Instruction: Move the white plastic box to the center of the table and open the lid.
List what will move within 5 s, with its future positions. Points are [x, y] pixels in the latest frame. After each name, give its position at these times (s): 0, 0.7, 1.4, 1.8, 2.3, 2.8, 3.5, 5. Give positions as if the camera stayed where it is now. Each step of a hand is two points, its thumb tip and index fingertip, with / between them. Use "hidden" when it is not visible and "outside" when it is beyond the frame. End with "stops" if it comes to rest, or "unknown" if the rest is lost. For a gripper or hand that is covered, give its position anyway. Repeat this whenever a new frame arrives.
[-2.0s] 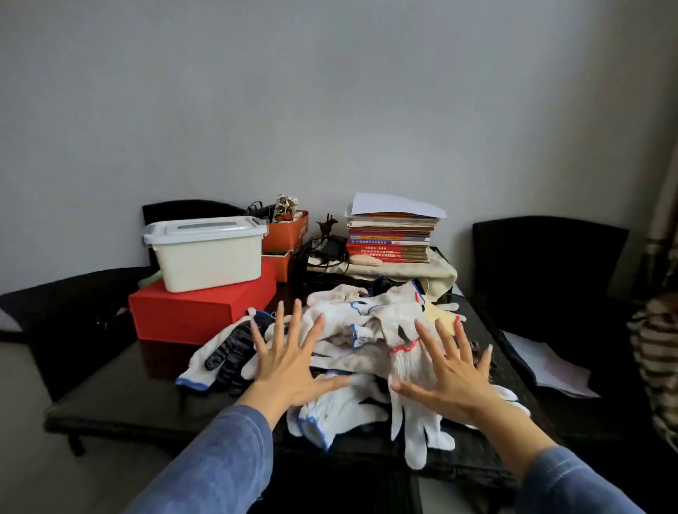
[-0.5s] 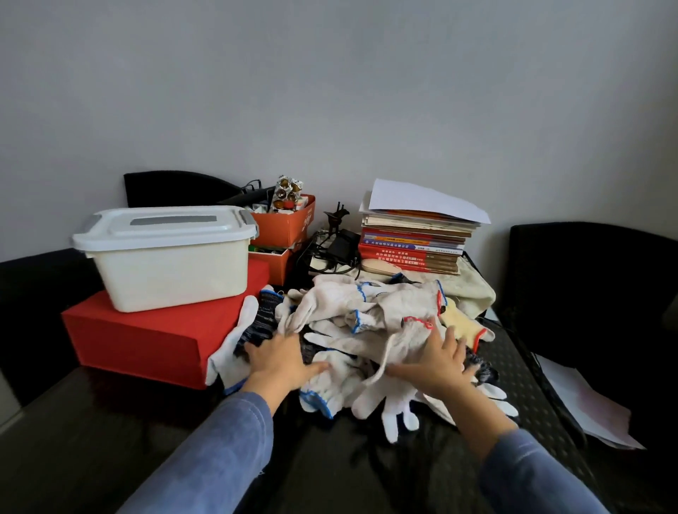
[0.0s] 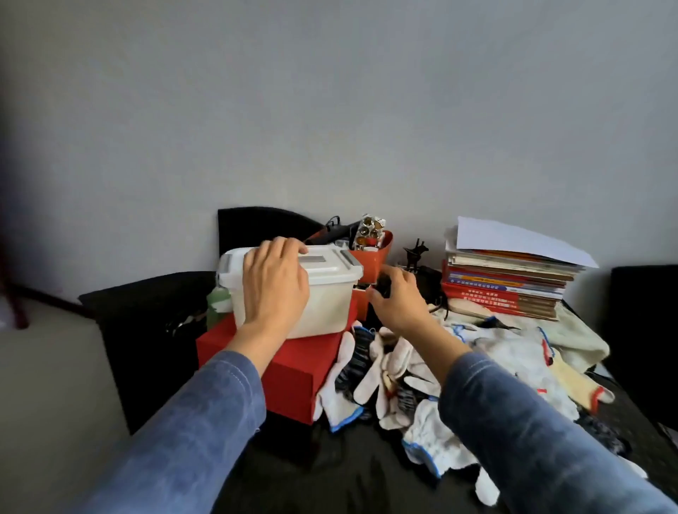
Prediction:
white plastic box: [302, 304] [300, 317] [356, 453] [344, 501] [339, 490] [321, 473] [271, 432] [221, 416]
white box lid: [297, 262] [300, 273] [366, 390] [347, 435] [341, 427] [325, 418] [308, 341] [295, 330]
left hand: [294, 267]/[302, 252] [238, 266]/[217, 263] [284, 359]/[256, 344] [259, 405]/[238, 423] [251, 409]/[237, 426] [221, 403]/[237, 402] [189, 366]/[170, 374] [490, 410]/[487, 388]
right hand: [369, 285]/[382, 263] [366, 264]/[389, 269] [457, 402]/[481, 399] [452, 435]/[467, 437] [438, 425]/[447, 415] [391, 396]/[416, 375] [324, 303]/[331, 291] [587, 458]/[566, 431]

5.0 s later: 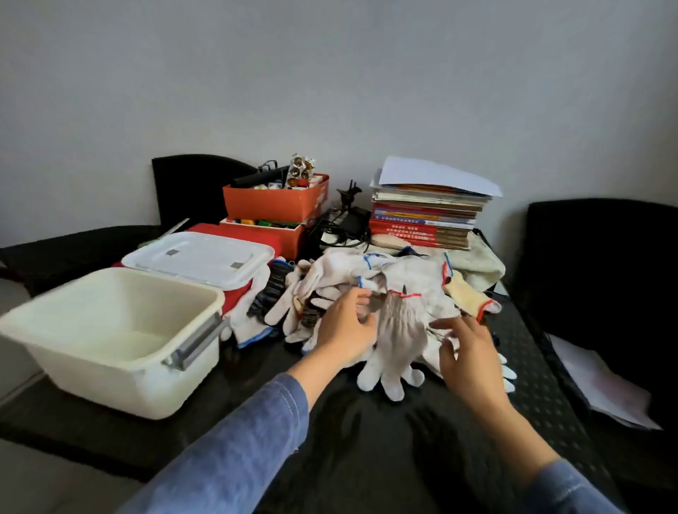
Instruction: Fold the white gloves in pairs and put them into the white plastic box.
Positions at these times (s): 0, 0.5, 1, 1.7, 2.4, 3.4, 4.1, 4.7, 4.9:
white glove with red cuff: [397, 339] [409, 376] [385, 413] [371, 416] [371, 416] [300, 412] [240, 405] stops
white glove with blue cuff: [411, 276] [411, 276] [411, 276] [411, 276] [405, 298] [380, 372] [355, 448] [362, 437] [361, 434]
left hand: [371, 313]/[373, 297] [405, 337]/[400, 336] [339, 392]/[327, 404] [334, 364]/[333, 344] [332, 329]/[343, 309] [335, 412]/[347, 387] [351, 419]/[361, 400] [315, 367]/[324, 345] [315, 364]/[320, 345]
right hand: [446, 344]/[432, 325] [419, 364]/[440, 384] [415, 370]/[419, 366] [381, 358]/[373, 320] [385, 317]/[396, 304] [391, 326]/[392, 335] [382, 432]/[363, 424] [363, 424]/[353, 401] [356, 426]/[355, 402]

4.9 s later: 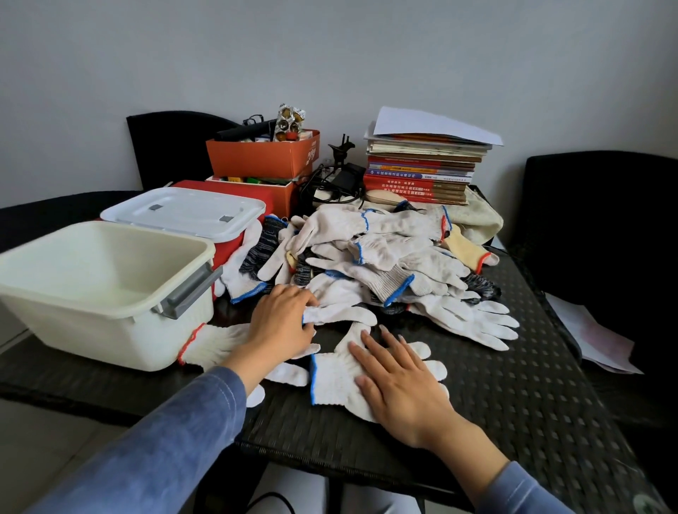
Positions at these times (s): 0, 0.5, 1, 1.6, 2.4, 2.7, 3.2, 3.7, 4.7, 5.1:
white glove with blue cuff: [363, 373] [372, 399] [372, 399] [372, 399] [389, 393] [387, 394] [393, 400] [396, 383] [396, 399] [381, 374]
white glove with blue cuff: [334, 300] [377, 285] [395, 357] [375, 376] [388, 377] [385, 380] [392, 385] [394, 372] [391, 390] [380, 367]
left hand: [313, 315]/[317, 297] [377, 237]/[373, 239] [345, 325]/[341, 344] [335, 350]/[314, 357] [364, 367]/[359, 353] [361, 364]/[329, 322] [366, 372]/[322, 324] [365, 381]/[342, 324] [355, 403]/[373, 371] [361, 367]/[341, 392]
right hand: [357, 371]/[354, 350] [358, 333]/[407, 270] [408, 309]/[425, 329] [394, 331]/[390, 316] [414, 373]/[408, 358] [410, 376]/[417, 352] [432, 378]/[425, 357] [378, 395]/[376, 366] [419, 397]/[390, 365] [392, 414]/[391, 373]

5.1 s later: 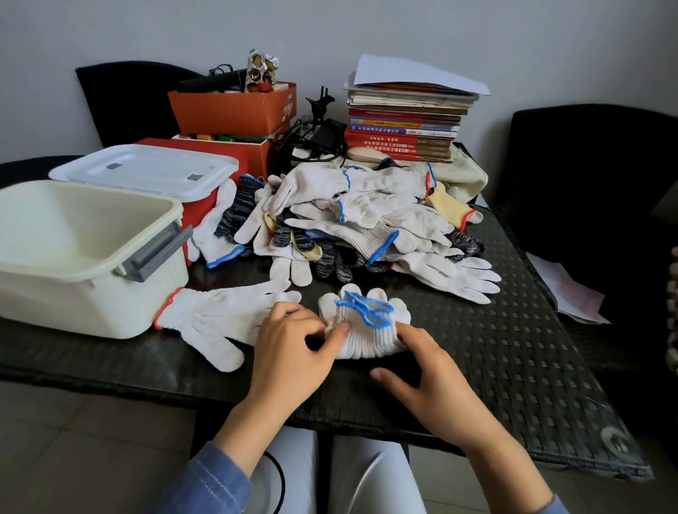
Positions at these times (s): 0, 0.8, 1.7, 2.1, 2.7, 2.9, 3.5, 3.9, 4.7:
white glove with blue cuff: [364, 329] [353, 326] [44, 244] [51, 248] [70, 253] stops
white glove with blue cuff: [364, 323] [354, 322] [44, 242] [51, 246] [72, 251] stops
white glove with blue cuff: [373, 208] [373, 208] [373, 208] [373, 208] [373, 208] [379, 207] [376, 254] [376, 333] [384, 351]
left hand: [345, 323]/[325, 349] [342, 321]/[344, 308] [1, 224]/outside outside [202, 162]/[213, 169] [273, 200]/[279, 207] [376, 223]/[378, 211] [402, 314]/[392, 300] [386, 319]/[394, 298]
right hand: [377, 368]/[375, 329] [356, 346]/[349, 310] [16, 232]/[54, 217] [45, 224]/[61, 220] [331, 186]/[332, 184] [343, 205]/[356, 203] [407, 234]/[397, 221] [404, 276]/[400, 294] [404, 315]/[435, 320]

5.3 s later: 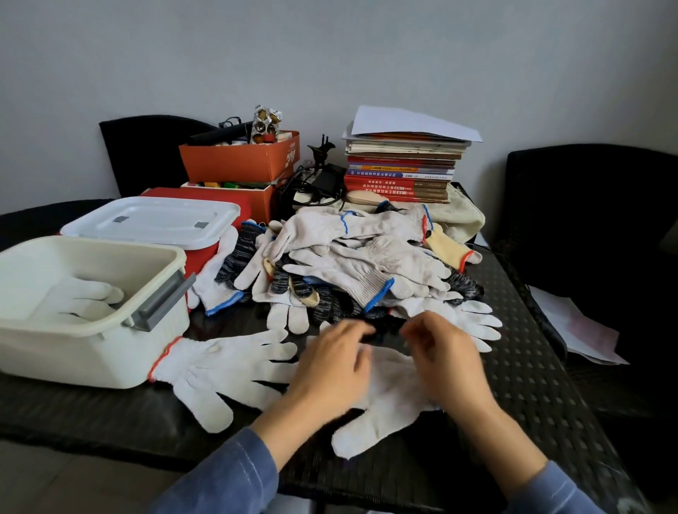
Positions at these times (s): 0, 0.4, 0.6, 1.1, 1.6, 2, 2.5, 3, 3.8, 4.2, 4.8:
white glove with blue cuff: [381, 392] [365, 382] [365, 382] [365, 382] [365, 382] [365, 382] [365, 382] [381, 385] [373, 374] [384, 369] [368, 359]
white glove with blue cuff: [311, 227] [311, 227] [314, 226] [333, 240] [354, 320] [357, 363] [367, 373] [380, 371] [370, 363] [383, 360] [367, 351]
left hand: [365, 332]/[370, 307] [319, 255]/[326, 237] [315, 253]/[327, 235] [340, 234]/[326, 221] [332, 314]/[342, 308] [357, 335]/[348, 336] [366, 337]/[350, 327] [373, 392]/[377, 336] [356, 414]/[376, 412] [379, 355]/[375, 326] [375, 399]/[388, 367]
right hand: [409, 340]/[402, 335] [382, 345]/[380, 345] [384, 346]/[380, 345] [393, 315]/[394, 312] [388, 311]/[393, 305] [403, 374]/[394, 350] [368, 417]/[392, 353] [419, 358]/[399, 336] [403, 381]/[400, 372] [395, 384]/[397, 387] [414, 411]/[393, 390]

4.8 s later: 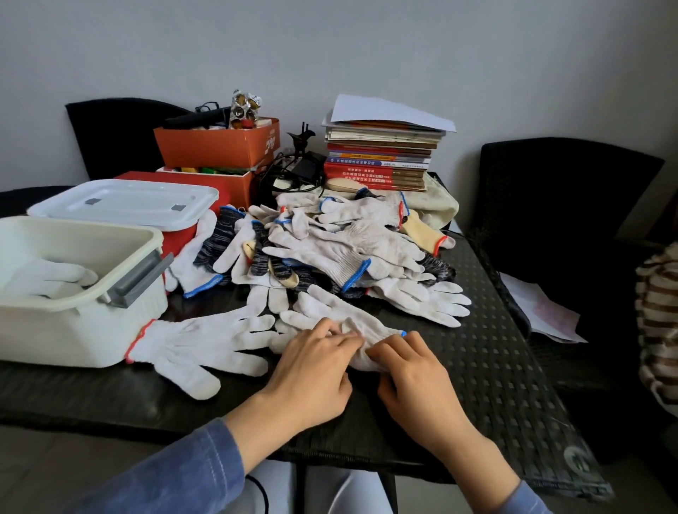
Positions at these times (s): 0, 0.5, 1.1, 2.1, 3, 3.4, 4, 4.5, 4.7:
white glove with blue cuff: [344, 331] [355, 351] [345, 347] [175, 260] [97, 281] stops
white glove with blue cuff: [344, 325] [355, 346] [346, 343] [174, 257] [96, 279] stops
white glove with blue cuff: [323, 255] [323, 255] [323, 255] [323, 255] [323, 255] [323, 255] [320, 267] [365, 324] [362, 350]
left hand: [351, 370]/[364, 342] [349, 376]/[360, 366] [340, 369]/[346, 337] [195, 252]/[198, 245] [102, 291]/[105, 286] [165, 212]/[176, 222] [295, 305]/[280, 264] [345, 294]/[339, 299] [331, 297]/[301, 324]
right hand: [388, 380]/[368, 362] [375, 397]/[370, 358] [355, 330]/[376, 351] [225, 237]/[230, 261] [245, 268]/[234, 259] [307, 273]/[301, 259] [343, 278]/[340, 276] [408, 302]/[398, 303] [404, 324]/[402, 327]

